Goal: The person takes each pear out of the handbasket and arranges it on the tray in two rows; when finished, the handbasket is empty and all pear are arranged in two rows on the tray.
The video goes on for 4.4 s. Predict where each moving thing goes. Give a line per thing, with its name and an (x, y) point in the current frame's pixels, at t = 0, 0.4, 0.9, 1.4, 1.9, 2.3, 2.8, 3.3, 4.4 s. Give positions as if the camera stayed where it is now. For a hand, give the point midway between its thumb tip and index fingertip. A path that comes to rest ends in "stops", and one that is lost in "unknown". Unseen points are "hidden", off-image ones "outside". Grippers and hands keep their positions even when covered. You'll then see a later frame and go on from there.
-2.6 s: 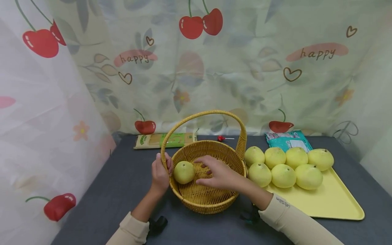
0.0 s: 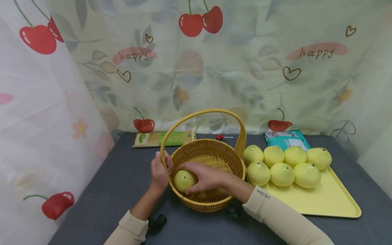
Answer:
yellow-green pear: (184, 181) (185, 182) (185, 181) (185, 178) (185, 175) (188, 177) (195, 177) (204, 176) (241, 169)
right hand: (182, 179) (182, 180) (181, 179) (182, 175) (182, 172) (185, 173) (191, 174) (199, 172) (237, 165)

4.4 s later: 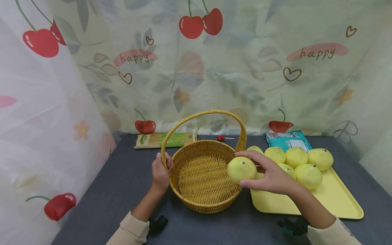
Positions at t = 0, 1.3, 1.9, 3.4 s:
yellow-green pear: (242, 170) (309, 156) (333, 159) (335, 179)
right hand: (238, 166) (302, 151) (324, 152) (326, 171)

